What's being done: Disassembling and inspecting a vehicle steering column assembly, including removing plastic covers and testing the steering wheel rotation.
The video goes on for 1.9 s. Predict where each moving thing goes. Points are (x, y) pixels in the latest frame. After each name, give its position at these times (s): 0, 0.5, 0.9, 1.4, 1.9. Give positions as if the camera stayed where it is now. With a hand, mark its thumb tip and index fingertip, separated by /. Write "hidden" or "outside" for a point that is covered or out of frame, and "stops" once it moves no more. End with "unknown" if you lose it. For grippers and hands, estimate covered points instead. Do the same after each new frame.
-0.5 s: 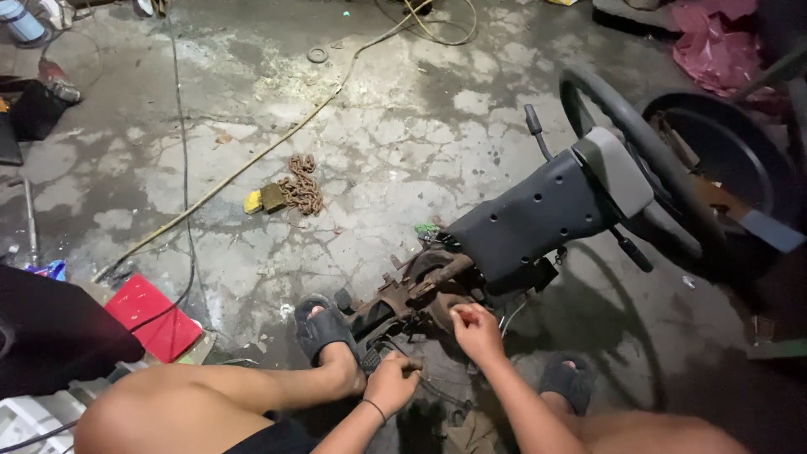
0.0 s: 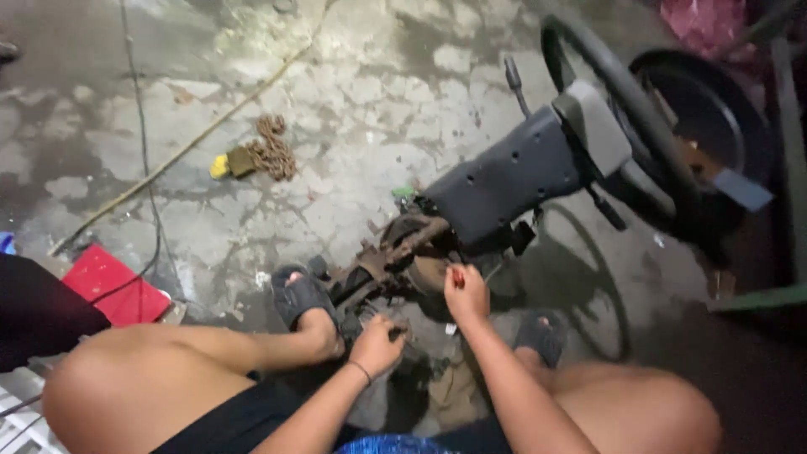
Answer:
red-handled tool: (458, 277) (454, 274) (459, 277) (406, 310) (379, 297)
thin dark metal tool: (396, 333) (415, 338) (407, 326) (415, 310) (421, 295)
left hand: (406, 336)/(399, 329) (425, 346)/(418, 333) (417, 332)/(409, 323) (405, 326)/(404, 324) (387, 317)/(400, 308)
right hand: (447, 270)/(449, 275) (438, 267)/(439, 266) (448, 281)/(449, 285) (415, 324)/(410, 306) (427, 302)/(423, 293)

